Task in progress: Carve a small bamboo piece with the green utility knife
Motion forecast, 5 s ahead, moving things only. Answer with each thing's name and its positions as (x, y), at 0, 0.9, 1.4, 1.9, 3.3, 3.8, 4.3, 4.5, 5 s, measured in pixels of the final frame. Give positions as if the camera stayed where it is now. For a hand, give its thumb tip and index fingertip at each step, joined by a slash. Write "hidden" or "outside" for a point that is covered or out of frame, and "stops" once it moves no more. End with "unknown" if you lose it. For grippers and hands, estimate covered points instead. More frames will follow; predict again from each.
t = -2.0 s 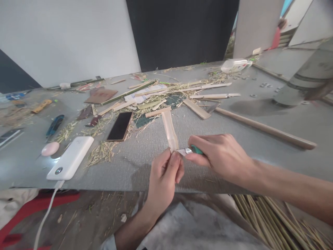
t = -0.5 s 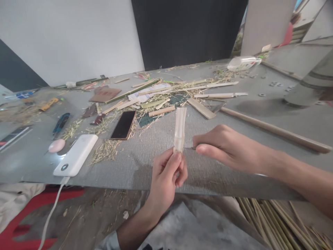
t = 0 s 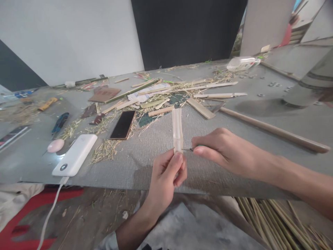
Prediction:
small flat bamboo piece: (178, 134) (184, 135) (179, 133) (177, 134) (191, 146) (192, 145) (194, 145) (195, 143) (180, 146)
green utility knife: (197, 149) (204, 154) (203, 148) (202, 149) (221, 127) (224, 126) (223, 124) (228, 122) (217, 135)
left hand: (178, 153)/(181, 172) (182, 153)/(182, 173) (180, 150)/(180, 170) (182, 152)/(183, 171) (192, 157)/(188, 173) (202, 164)/(187, 171) (183, 152)/(194, 172) (182, 151)/(187, 172) (165, 143)/(171, 157)
right hand: (192, 151)/(214, 156) (198, 152)/(220, 163) (192, 156)/(210, 154) (192, 156)/(208, 152) (198, 135)/(201, 134) (199, 131)/(204, 132) (200, 131)/(203, 132) (203, 126)/(203, 130) (197, 150)/(202, 148)

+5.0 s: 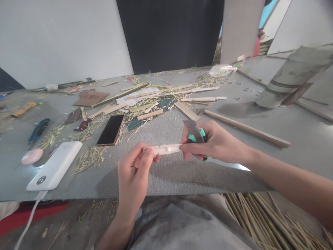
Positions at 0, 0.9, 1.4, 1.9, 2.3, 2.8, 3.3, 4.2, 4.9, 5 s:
small flat bamboo piece: (165, 149) (157, 147) (162, 148) (161, 149) (160, 150) (160, 151) (159, 151) stops
green utility knife: (198, 137) (182, 135) (173, 140) (173, 140) (172, 141) (171, 144) (170, 144) (169, 142) (168, 143) (167, 143)
left hand: (151, 148)/(157, 161) (161, 133)/(155, 140) (164, 140)/(162, 147) (164, 142)/(162, 149) (164, 143)/(159, 150) (163, 145)/(160, 152) (162, 144)/(159, 152) stops
right hand: (181, 152)/(186, 150) (175, 145)/(179, 142) (168, 146)/(173, 142) (169, 147)/(174, 142) (168, 148)/(174, 144) (168, 151)/(171, 144) (166, 152)/(169, 144) (166, 149)/(172, 142) (164, 151)/(168, 143) (163, 151)/(168, 143)

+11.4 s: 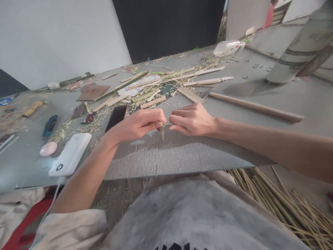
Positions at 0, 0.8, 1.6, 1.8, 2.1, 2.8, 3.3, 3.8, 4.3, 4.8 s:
green utility knife: (173, 126) (170, 124) (169, 127) (170, 132) (173, 125) (172, 124) (171, 125) (170, 129) (169, 129) (174, 125)
left hand: (164, 125)/(161, 132) (164, 124)/(159, 131) (164, 125)/(161, 132) (164, 125)/(162, 132) (164, 125)/(161, 132) (163, 123)/(160, 130) (164, 126)/(161, 133) (164, 127)/(161, 133) (164, 127)/(162, 134) (162, 118)/(160, 128)

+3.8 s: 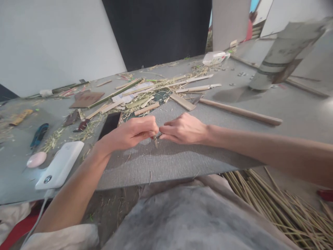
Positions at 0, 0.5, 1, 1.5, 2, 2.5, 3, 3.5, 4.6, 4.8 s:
small flat bamboo piece: (155, 138) (157, 137) (154, 135) (154, 134) (136, 112) (158, 124) (157, 124) (158, 124) (161, 132) (162, 133)
green utility knife: (163, 135) (162, 134) (167, 131) (171, 128) (183, 118) (183, 120) (183, 119) (181, 120) (169, 125) (169, 127)
left hand: (156, 133)/(153, 139) (156, 133)/(154, 140) (154, 125)/(153, 134) (152, 113)/(151, 125) (131, 98)/(132, 107) (143, 116)/(152, 119) (156, 126)/(153, 115) (155, 128)/(155, 109) (160, 126)/(159, 131) (160, 127)/(159, 132)
right hand: (161, 138)/(168, 133) (160, 139)/(167, 134) (164, 135)/(171, 132) (157, 141)/(160, 135) (172, 119)/(174, 121) (167, 128)/(166, 128) (167, 133)/(169, 128) (167, 134)/(170, 129) (165, 124)/(176, 126) (165, 125)/(176, 125)

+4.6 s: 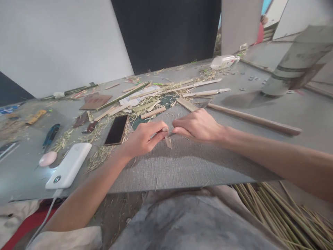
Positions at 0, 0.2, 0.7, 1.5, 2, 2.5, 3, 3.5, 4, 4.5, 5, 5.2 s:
green utility knife: (176, 132) (176, 133) (176, 134) (176, 133) (177, 133) (177, 140) (176, 137) (177, 132) (176, 134) (177, 136) (176, 136) (176, 139)
left hand: (167, 133)/(166, 137) (167, 134)/(166, 139) (168, 133)/(166, 138) (168, 132)/(167, 137) (169, 133)/(168, 138) (167, 132)/(165, 137) (163, 126)/(161, 135) (164, 128)/(161, 136) (165, 130)/(162, 139) (167, 134)/(163, 140) stops
right hand: (172, 131)/(183, 132) (172, 132)/(182, 132) (172, 133)/(182, 133) (171, 131)/(180, 134) (172, 130)/(181, 134) (172, 137)/(183, 137) (172, 134)/(182, 136) (174, 125)/(185, 131) (171, 127)/(183, 134) (173, 129)/(183, 135) (173, 129)/(182, 135) (173, 133)/(185, 140)

